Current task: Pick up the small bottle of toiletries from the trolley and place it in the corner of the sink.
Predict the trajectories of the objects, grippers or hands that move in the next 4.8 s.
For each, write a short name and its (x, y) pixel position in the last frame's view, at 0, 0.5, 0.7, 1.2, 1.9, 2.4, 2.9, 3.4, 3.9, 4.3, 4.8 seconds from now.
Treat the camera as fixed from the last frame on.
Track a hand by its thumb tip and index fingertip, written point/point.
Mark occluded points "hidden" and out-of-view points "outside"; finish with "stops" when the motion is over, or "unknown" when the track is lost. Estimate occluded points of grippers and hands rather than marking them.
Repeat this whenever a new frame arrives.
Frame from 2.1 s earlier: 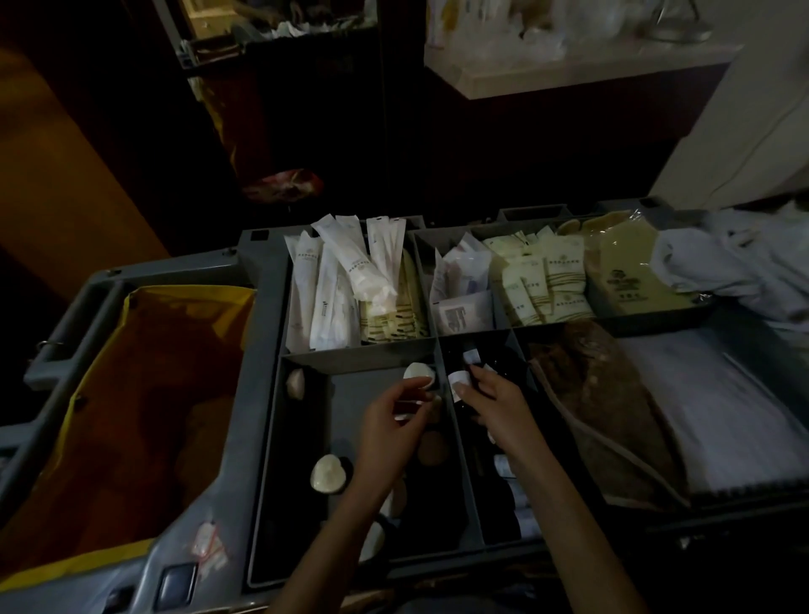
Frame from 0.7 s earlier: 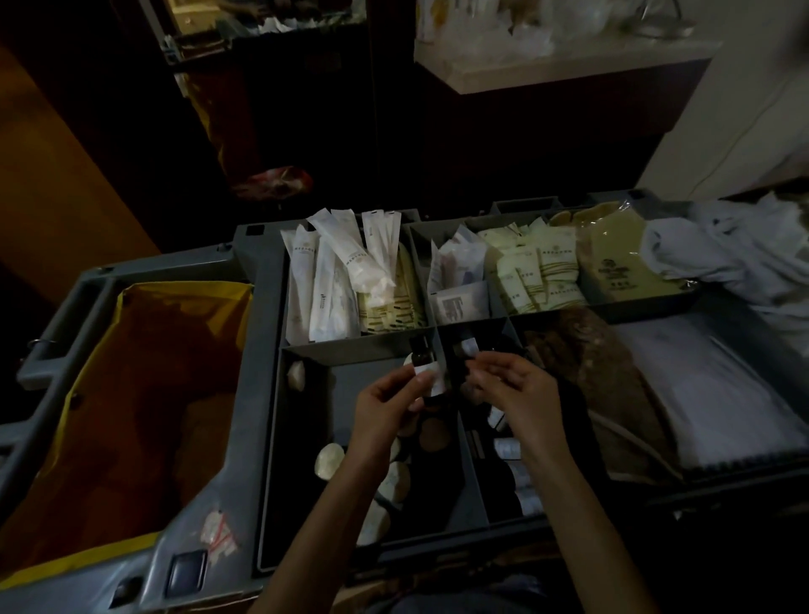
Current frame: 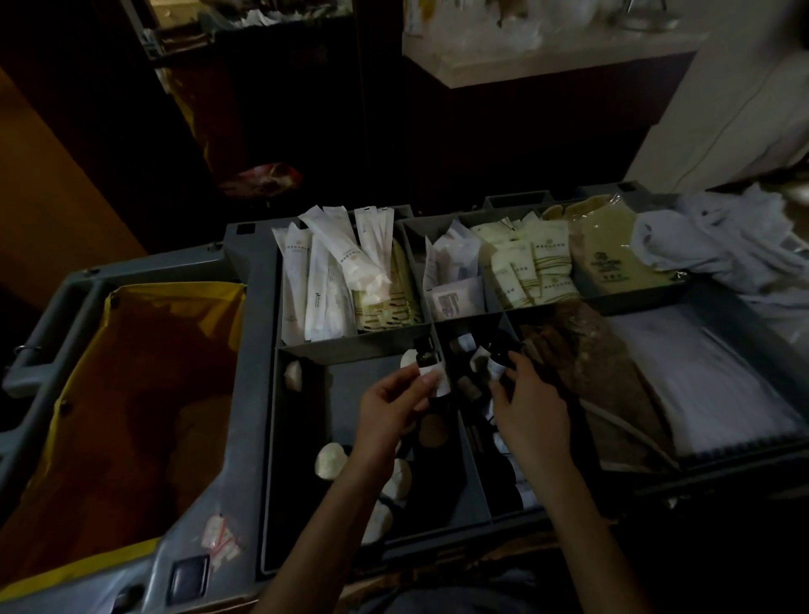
small dark toiletry bottle with white label: (432, 372) (433, 374) (429, 371) (429, 370) (429, 371) (458, 391) outside outside hidden hidden hidden
small dark toiletry bottle with white label: (498, 367) (483, 356) (478, 354) (480, 358) (484, 367) (513, 390) outside outside hidden hidden hidden
left hand: (432, 376)/(436, 368) (435, 375)/(436, 369) (433, 375)/(438, 371) (428, 374)/(430, 367) (431, 378)/(434, 371) (459, 394)/(472, 397) outside outside unknown
right hand: (493, 376)/(506, 349) (470, 363)/(499, 332) (476, 366)/(490, 334) (486, 336)/(474, 341) (492, 329)/(463, 338) (489, 385)/(520, 334) outside unknown

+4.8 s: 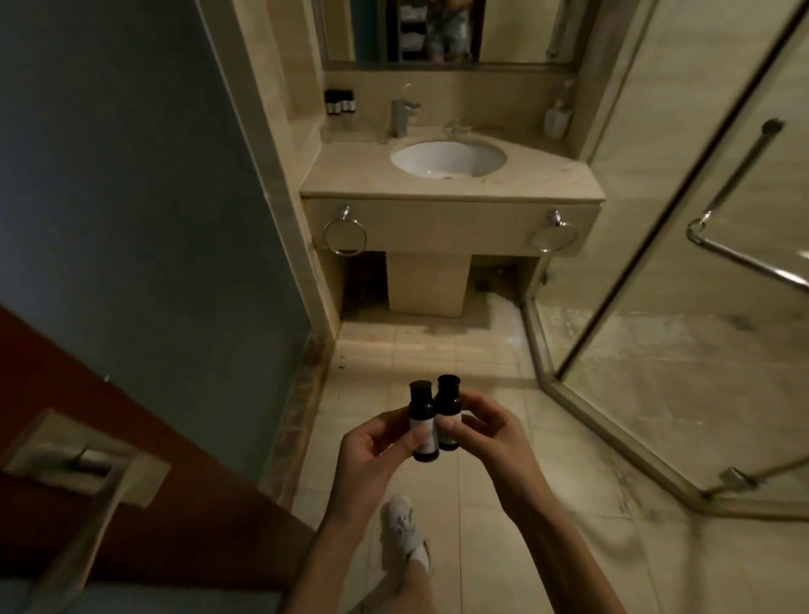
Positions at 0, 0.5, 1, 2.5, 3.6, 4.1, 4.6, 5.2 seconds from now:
small dark toiletry bottle with white label: (422, 422) (375, 234) (336, 211) (328, 92) (329, 110) (329, 107) (330, 104) (327, 99)
small dark toiletry bottle with white label: (449, 413) (392, 228) (350, 206) (334, 85) (335, 104) (335, 104) (341, 102) (334, 101)
left hand: (428, 435)/(425, 411) (378, 244)/(381, 238) (340, 219)/(342, 220) (331, 103)/(329, 94) (332, 119)/(327, 115) (330, 116)/(328, 115) stops
right hand: (440, 424)/(439, 396) (390, 242)/(392, 231) (352, 219)/(349, 212) (334, 99)/(333, 90) (337, 116)/(336, 109) (336, 117)/(337, 112) (341, 114)/(343, 109) (335, 113)/(336, 108)

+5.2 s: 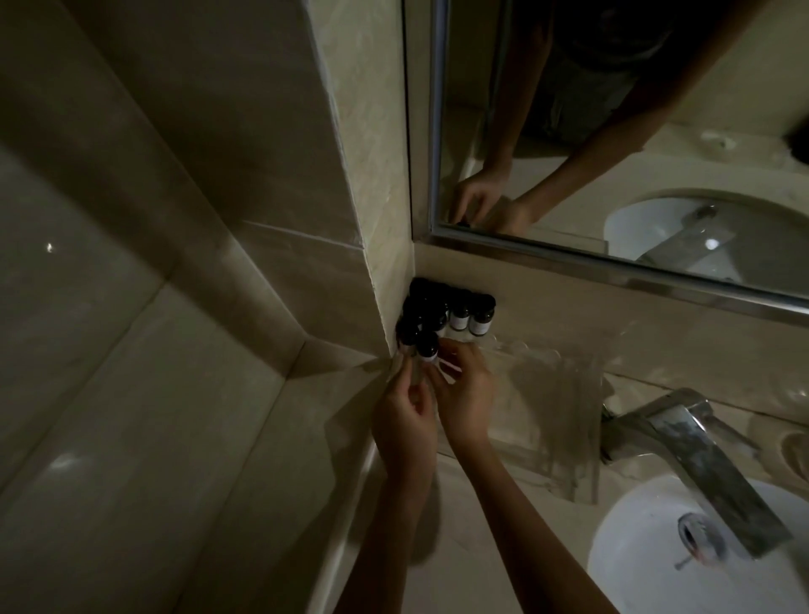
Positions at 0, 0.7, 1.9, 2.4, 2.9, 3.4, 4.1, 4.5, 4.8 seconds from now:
small dark toiletry bottle with white label: (407, 337) (407, 336) (408, 353) (408, 353) (408, 353) hidden hidden hidden hidden
small dark toiletry bottle with white label: (427, 347) (430, 340) (434, 366) (434, 366) (434, 366) hidden hidden hidden hidden
left hand: (423, 378)/(411, 350) (419, 373)/(414, 351) outside outside unknown
right hand: (426, 362)/(432, 345) (432, 353)/(442, 351) outside outside unknown

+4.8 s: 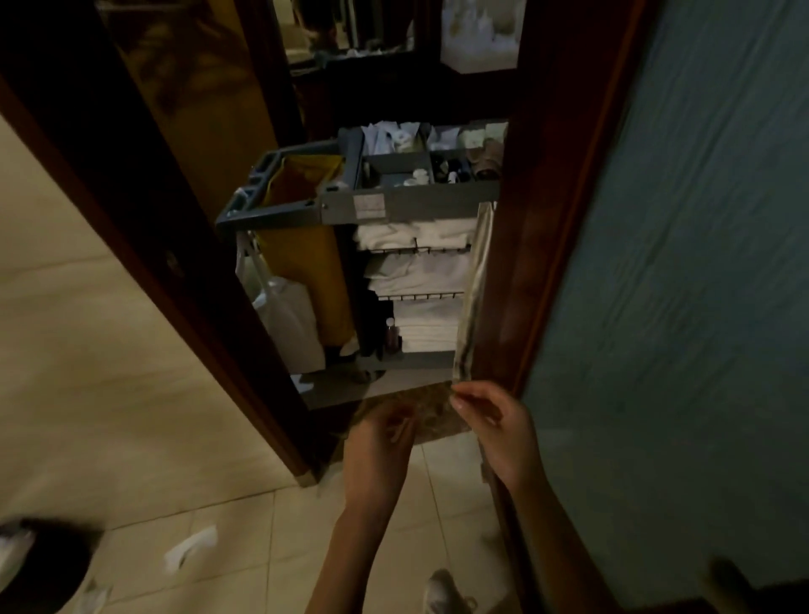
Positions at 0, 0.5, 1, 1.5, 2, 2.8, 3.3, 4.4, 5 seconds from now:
small dark toiletry bottle with white label: hidden hidden hidden hidden hidden hidden (435, 139) (409, 153) (415, 149)
small dark toiletry bottle with white label: hidden hidden hidden hidden (457, 172) (457, 172) (457, 172) (440, 156) (445, 152)
left hand: (415, 419)/(415, 408) (413, 342)/(416, 333) (396, 261)/(397, 256) (397, 211)/(397, 206) (423, 178)/(423, 166) (456, 201)/(453, 187) (441, 142)/(443, 132) (415, 152)/(412, 146) (421, 151)/(419, 141)
right hand: (453, 404)/(452, 391) (441, 335)/(440, 324) (412, 257)/(410, 248) (406, 206)/(405, 199) (439, 174)/(438, 167) (463, 148)/(461, 146) (457, 146)/(453, 144) (441, 149)/(435, 152) (448, 144)/(436, 142)

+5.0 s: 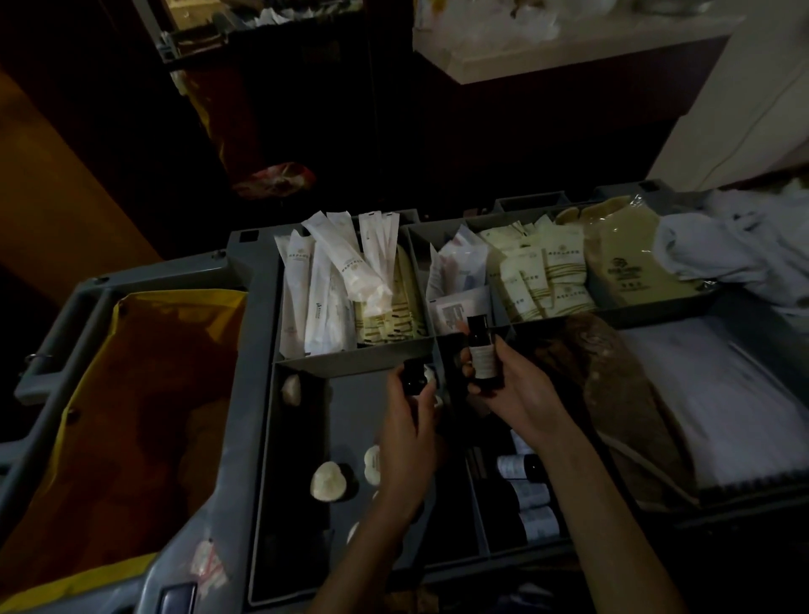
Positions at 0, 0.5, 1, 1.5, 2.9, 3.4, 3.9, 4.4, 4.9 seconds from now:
small dark toiletry bottle with white label: (415, 381) (435, 393) (509, 473) outside hidden hidden hidden hidden hidden
small dark toiletry bottle with white label: (483, 354) (499, 388) (590, 518) outside hidden hidden hidden hidden hidden
left hand: (429, 382)/(424, 359) (449, 392)/(452, 379) (530, 481)/(542, 464) outside unknown
right hand: (491, 338)/(459, 329) (487, 370)/(471, 363) (602, 523)/(578, 489) outside unknown

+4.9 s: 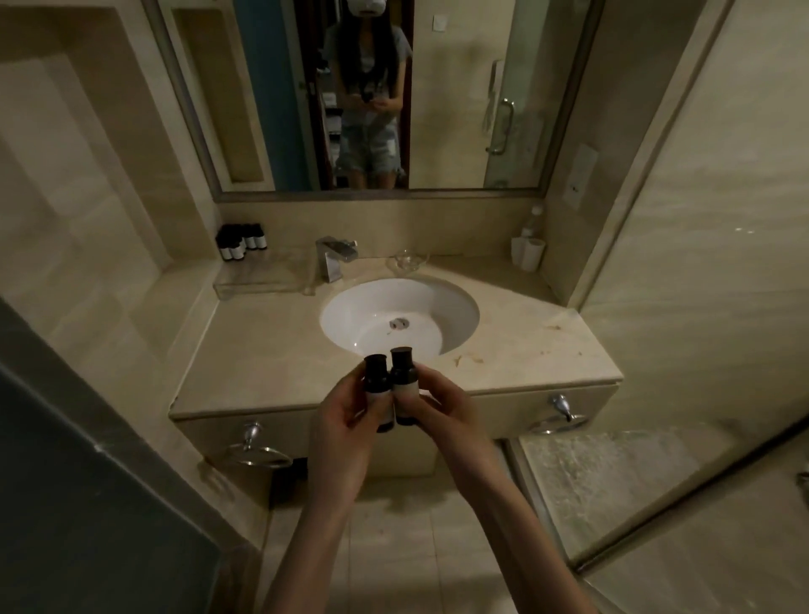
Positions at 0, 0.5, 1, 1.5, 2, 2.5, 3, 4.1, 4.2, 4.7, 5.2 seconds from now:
small dark toiletry bottle with white label: (378, 392) (307, 298) (253, 253) (252, 237) (252, 250) (249, 251) (247, 241) stops
small dark toiletry bottle with white label: (404, 386) (328, 295) (269, 249) (263, 235) (263, 251) (259, 249) (256, 241) stops
left hand: (391, 390)/(387, 361) (316, 302)/(308, 276) (261, 255)/(251, 235) (255, 239)/(250, 223) (257, 254)/(251, 244) (253, 258)/(245, 250) (253, 250)/(247, 242) (245, 258)/(243, 244) (238, 255)/(237, 240) (199, 252)/(199, 239) (192, 314)/(190, 303)
right hand: (399, 390)/(395, 364) (322, 297)/(323, 281) (264, 249)/(263, 241) (260, 238)/(261, 229) (263, 261)/(258, 244) (258, 256)/(258, 241) (257, 246)/(259, 241) (260, 244)/(260, 237) (256, 243)/(257, 236) (231, 246)/(227, 238) (213, 300)/(207, 294)

